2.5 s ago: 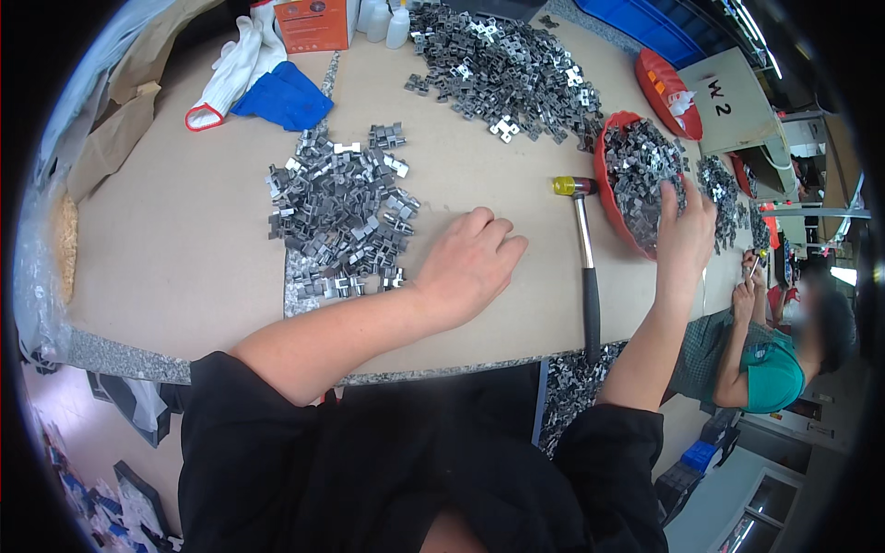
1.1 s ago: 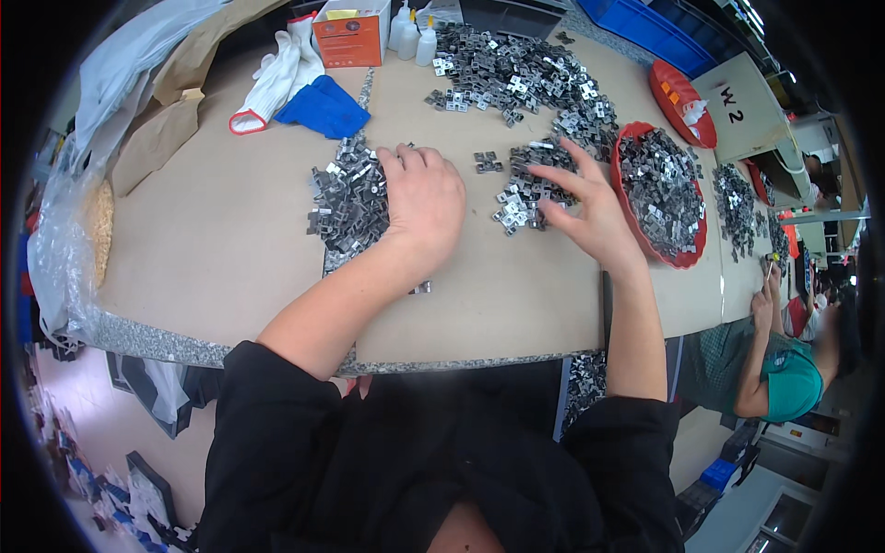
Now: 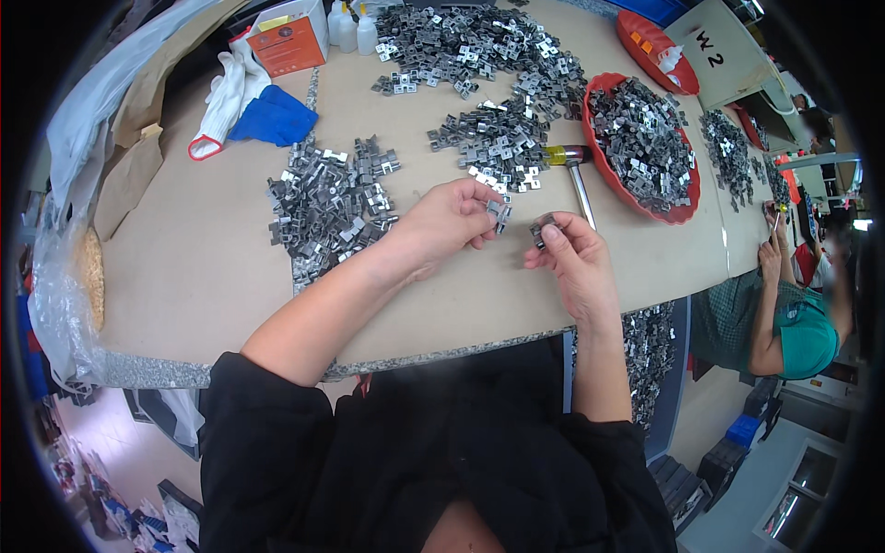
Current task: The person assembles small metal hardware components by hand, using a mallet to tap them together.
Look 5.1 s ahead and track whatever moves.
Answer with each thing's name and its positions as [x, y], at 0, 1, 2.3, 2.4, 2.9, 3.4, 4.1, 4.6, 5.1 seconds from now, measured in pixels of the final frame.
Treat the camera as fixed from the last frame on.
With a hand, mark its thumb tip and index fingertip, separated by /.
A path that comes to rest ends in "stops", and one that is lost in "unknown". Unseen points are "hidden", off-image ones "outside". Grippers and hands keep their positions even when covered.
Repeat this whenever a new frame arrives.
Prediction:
bent metal hinge piece: [499, 214] [513, 233] [519, 226] [517, 221] [514, 228] [526, 210] [519, 224] [536, 236] [532, 222]
metal hinge plate with holes: [542, 231] [529, 242] [523, 248] [521, 244] [513, 252] [513, 228] [510, 248] [524, 242] [522, 235]
left hand: [497, 221]/[505, 211] [508, 245]/[517, 219] [516, 227]/[514, 218] [518, 238]/[511, 245] [517, 243]/[503, 256] [522, 238]/[506, 213] [515, 229]/[513, 250] [531, 258]/[524, 233] [531, 253]/[514, 225]
right hand: [552, 225]/[544, 220] [537, 240]/[530, 224] [526, 229]/[519, 232] [535, 224]/[525, 225] [524, 237]/[520, 241] [538, 223]/[531, 224] [526, 237]/[520, 236] [543, 239]/[525, 224] [547, 230]/[535, 237]

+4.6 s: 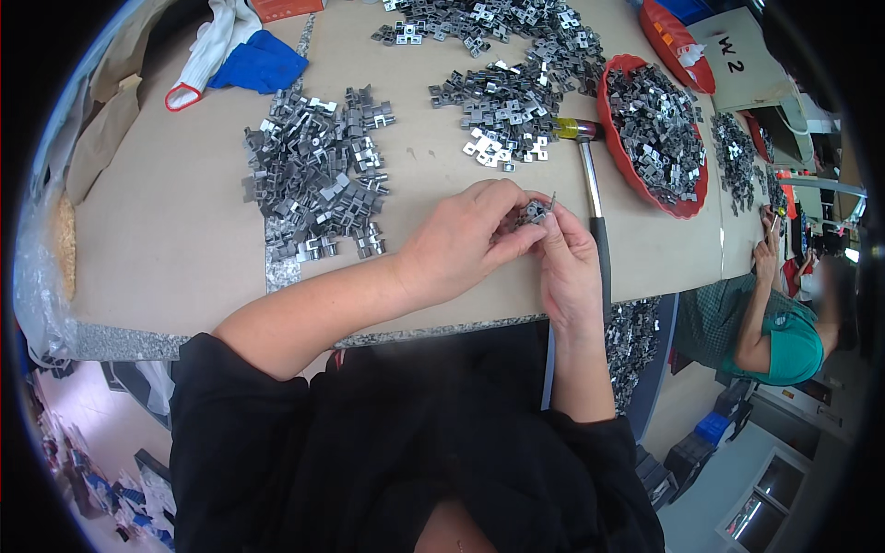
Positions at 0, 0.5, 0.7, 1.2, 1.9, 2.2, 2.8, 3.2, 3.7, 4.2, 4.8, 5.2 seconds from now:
mallet with yellow and black head: [593, 189] [593, 189] [593, 189] [608, 198] [558, 261] [602, 259] [582, 255] [560, 254] [557, 261] [576, 262] [585, 204] [594, 204]
bent metal hinge piece: [539, 210] [536, 194] [522, 199] [516, 203] [513, 200] [517, 199] [517, 201] [515, 205] [512, 204] [518, 199] [522, 202] [536, 203]
metal hinge plate with holes: [526, 216] [523, 208] [508, 206] [500, 203] [499, 201] [503, 200] [503, 202] [501, 205] [500, 203] [504, 201] [506, 204] [522, 206]
left hand: [533, 234]/[528, 206] [533, 228]/[517, 196] [514, 231]/[506, 194] [500, 219]/[499, 188] [497, 220]/[493, 186] [499, 219]/[496, 188] [496, 218]/[494, 189] [501, 223]/[493, 192] [498, 221]/[494, 190] [498, 220]/[494, 191] [502, 227]/[493, 197] [508, 227]/[510, 190]
right hand: [546, 215]/[527, 196] [551, 205]/[536, 211] [531, 213]/[518, 224] [614, 269]/[630, 261] [573, 345]/[573, 330] [586, 354]/[587, 337] [584, 344]/[583, 327] [573, 342]/[577, 325] [571, 347]/[574, 328] [584, 347]/[589, 331] [605, 251]/[613, 239] [557, 214]/[541, 198]

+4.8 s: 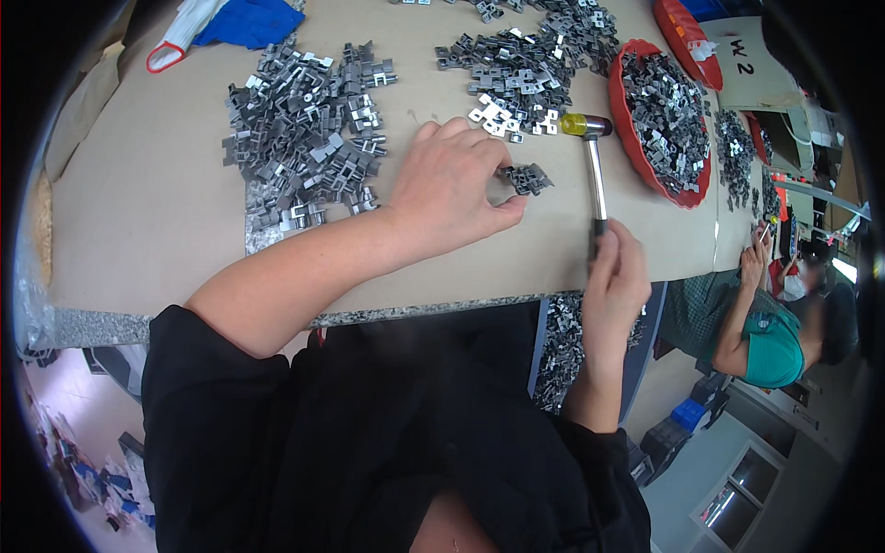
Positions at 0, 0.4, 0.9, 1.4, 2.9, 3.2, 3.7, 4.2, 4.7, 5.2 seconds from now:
bent metal hinge piece: hidden hidden hidden hidden [522, 167] [523, 171] [513, 181] [511, 182] [511, 173] [525, 171]
metal hinge plate with holes: hidden hidden hidden hidden [557, 165] [544, 177] [548, 185] [534, 185] [531, 188] [521, 200]
left hand: [509, 202]/[503, 171] [516, 203]/[523, 165] [522, 206]/[524, 167] [509, 215]/[515, 204] [521, 143]/[526, 162] [523, 140]/[539, 158] [523, 161]/[527, 169] [523, 161]/[521, 165] [520, 191]/[525, 173] [528, 184]/[527, 158]
right hand: [611, 237]/[619, 226] [568, 194]/[550, 176] [570, 195]/[546, 180] [689, 150]/[702, 146] [557, 177]/[553, 157] [540, 187]/[532, 176] [556, 199]/[553, 175] [533, 200]/[535, 176] [526, 196]/[527, 179] [544, 184]/[531, 181]

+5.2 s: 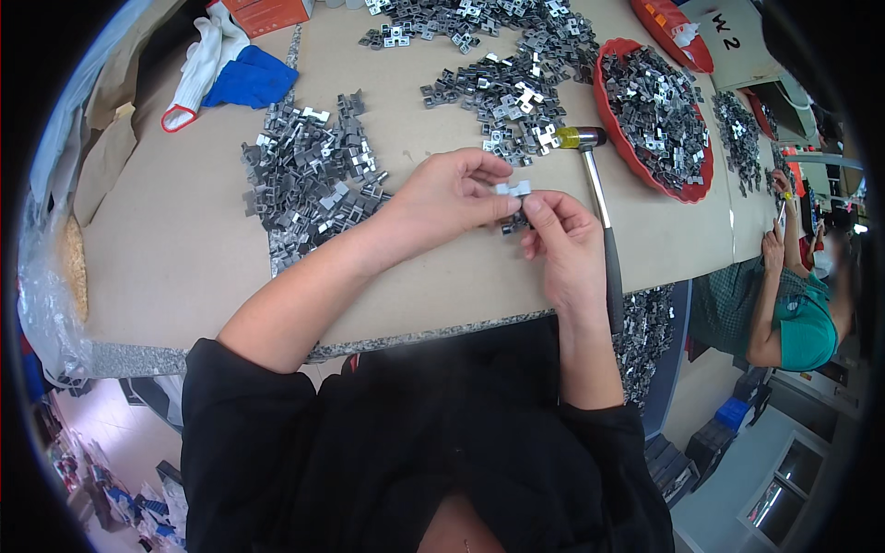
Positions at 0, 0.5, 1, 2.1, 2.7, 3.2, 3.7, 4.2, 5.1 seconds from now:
mallet with yellow and black head: [600, 198] [600, 198] [600, 198] [608, 203] [566, 268] [638, 264] [614, 236] [599, 208] [595, 206]
bent metal hinge piece: [514, 191] [520, 194] [530, 189] [520, 204] [517, 202] [523, 202] [523, 203] [533, 205] hidden
metal hinge plate with holes: [514, 220] [514, 222] [519, 213] [505, 207] [503, 205] [508, 204] [509, 207] [519, 211] hidden
left hand: [517, 203]/[515, 178] [517, 210]/[504, 221] [524, 213]/[505, 220] [501, 226]/[499, 193] [503, 225]/[499, 190] [501, 224]/[498, 192] [503, 225]/[497, 196] [520, 235]/[500, 210] [411, 179]/[402, 167]
right hand: [533, 201]/[523, 199] [531, 209]/[523, 211] [542, 202]/[533, 205] [614, 271]/[635, 264] [585, 343]/[581, 334] [603, 352]/[601, 335] [614, 316]/[616, 304] [614, 253]/[627, 246] [620, 156]/[629, 139]

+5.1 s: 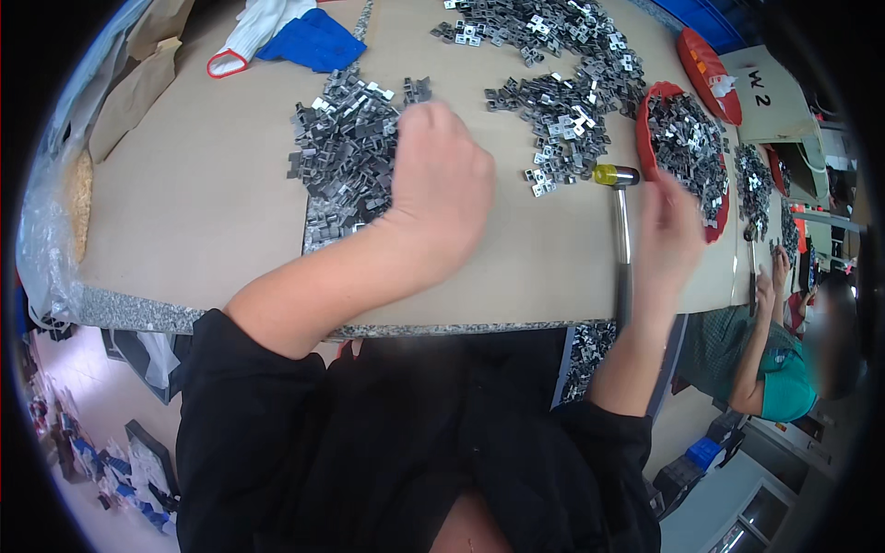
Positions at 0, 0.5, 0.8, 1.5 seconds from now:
bent metal hinge piece: hidden hidden [550, 186] [554, 213]
metal hinge plate with holes: [539, 181] [558, 201] [591, 220] [587, 213]
left hand: [461, 175]/[454, 161] [508, 186]/[497, 165] [561, 176]/[565, 187] [548, 207]/[555, 201]
right hand: [655, 193]/[665, 179] [545, 202]/[559, 186] [600, 208]/[593, 199] [603, 216]/[586, 196]

